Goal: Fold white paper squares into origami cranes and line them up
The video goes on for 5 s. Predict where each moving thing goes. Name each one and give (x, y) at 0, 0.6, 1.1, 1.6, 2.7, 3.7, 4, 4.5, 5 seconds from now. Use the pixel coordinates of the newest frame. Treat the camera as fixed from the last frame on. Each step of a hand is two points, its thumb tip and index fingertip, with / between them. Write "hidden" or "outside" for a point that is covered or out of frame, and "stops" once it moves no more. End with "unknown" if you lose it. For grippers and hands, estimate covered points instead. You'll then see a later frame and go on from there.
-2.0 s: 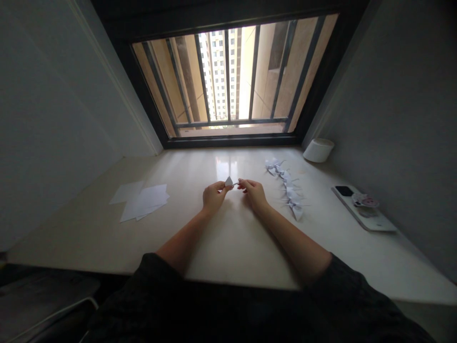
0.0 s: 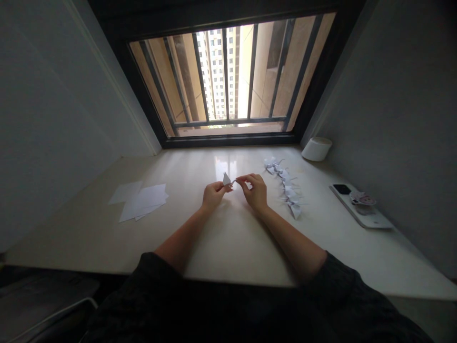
left hand: (231, 185)/(231, 188) (229, 185)/(229, 188) (230, 186)/(230, 188) (231, 186)/(230, 188) (234, 188)/(232, 191) (232, 186)/(231, 181) (226, 181)/(228, 182) stops
right hand: (239, 180)/(236, 180) (236, 180)/(236, 182) (237, 180)/(237, 182) (237, 181)/(238, 184) (239, 180)/(238, 183) (235, 181)/(235, 184) (230, 187)/(231, 187) (229, 189)/(230, 191) (230, 187)/(230, 185)

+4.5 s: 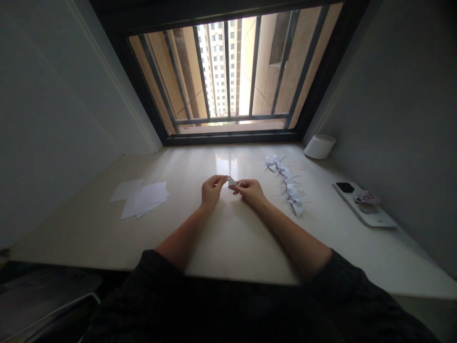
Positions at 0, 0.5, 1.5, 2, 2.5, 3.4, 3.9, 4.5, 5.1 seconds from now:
right hand: (231, 187)/(232, 188) (232, 185)/(232, 182) (232, 182)/(233, 180) (233, 181)/(234, 179) (233, 182)/(234, 179) (241, 175)/(237, 175) (237, 179)/(235, 180) stops

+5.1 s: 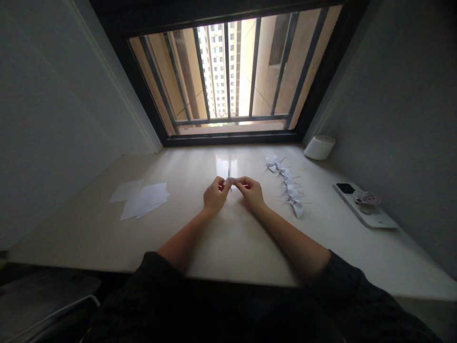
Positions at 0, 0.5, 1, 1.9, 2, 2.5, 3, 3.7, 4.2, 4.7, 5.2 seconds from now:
left hand: (231, 182)/(228, 186) (228, 180)/(227, 192) (232, 182)/(233, 193) (229, 180)/(231, 192) (228, 180)/(230, 191) (226, 178)/(229, 191) (224, 178)/(228, 192) (228, 179)/(231, 188) (236, 187)/(231, 173) (232, 186)/(230, 181) (236, 188)/(234, 182)
right hand: (235, 182)/(235, 184) (238, 181)/(237, 185) (236, 180)/(235, 188) (237, 180)/(235, 191) (238, 179)/(235, 189) (240, 177)/(236, 189) (240, 177)/(235, 189) (239, 181)/(235, 175) (239, 180)/(235, 177) (239, 181)/(237, 172) (238, 183)/(234, 176)

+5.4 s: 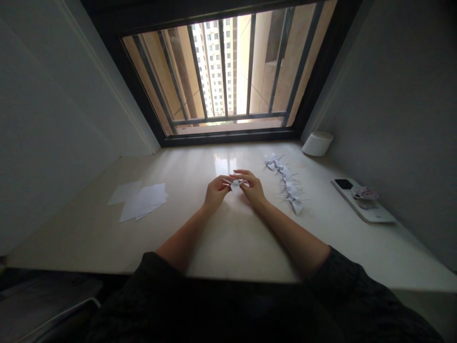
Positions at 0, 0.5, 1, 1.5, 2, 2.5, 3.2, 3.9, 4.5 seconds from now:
white origami crane: (236, 184) (236, 185) (237, 185) (236, 184) (235, 183) (227, 177) (231, 180) stops
left hand: (235, 187)/(233, 182) (235, 187)/(234, 182) (236, 187)/(234, 183) (235, 187)/(234, 181) (233, 186)/(233, 181) (224, 179)/(224, 174) stops
right hand: (237, 182)/(232, 175) (238, 181)/(233, 175) (239, 181)/(233, 180) (241, 183)/(237, 186) (239, 183)/(237, 190) (236, 179)/(229, 188) (230, 183)/(230, 187) (227, 191)/(229, 189) (226, 191)/(229, 190)

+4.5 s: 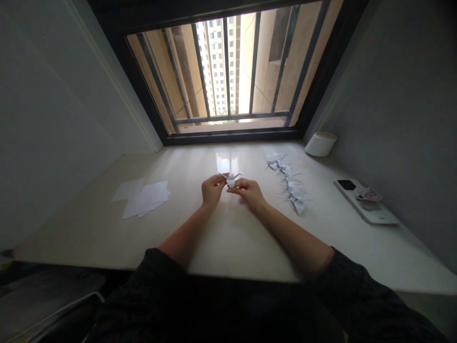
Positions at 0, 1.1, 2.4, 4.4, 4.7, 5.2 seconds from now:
white origami crane: (231, 180) (234, 181) (283, 164) (278, 164) stops
white paper square: (154, 193) (154, 193) (154, 193) (152, 195) (155, 195) (216, 174)
left hand: (228, 179)/(228, 175) (231, 180)/(232, 177) (240, 191)/(241, 186) (160, 186)/(146, 184) (165, 188)/(152, 188) (220, 170)/(215, 166)
right hand: (228, 190)/(231, 189) (241, 179)/(243, 179) (281, 162)/(282, 161) (237, 195)/(237, 194) (236, 195)/(237, 194) (231, 187)/(230, 184)

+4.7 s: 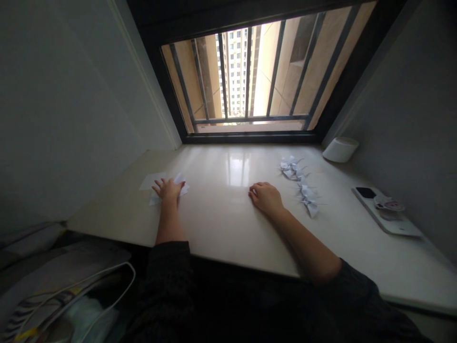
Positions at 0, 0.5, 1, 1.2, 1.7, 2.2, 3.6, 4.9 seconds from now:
white paper square: (176, 186) (234, 170) (238, 176) (241, 175) (249, 169) (247, 168) (249, 170) (250, 171)
left hand: (184, 180)/(173, 180) (237, 168)/(232, 164) (241, 172)/(231, 164) (242, 174)/(234, 165) (243, 177)/(239, 171) (239, 173)/(238, 172) (241, 172)/(240, 171) (242, 172)/(238, 165)
right hand: (250, 192)/(251, 191) (246, 184)/(245, 181) (248, 183)/(246, 185) (253, 179)/(252, 179) (263, 172)/(262, 176) (258, 174)/(259, 177) (259, 173)/(261, 168) (259, 174)/(261, 169)

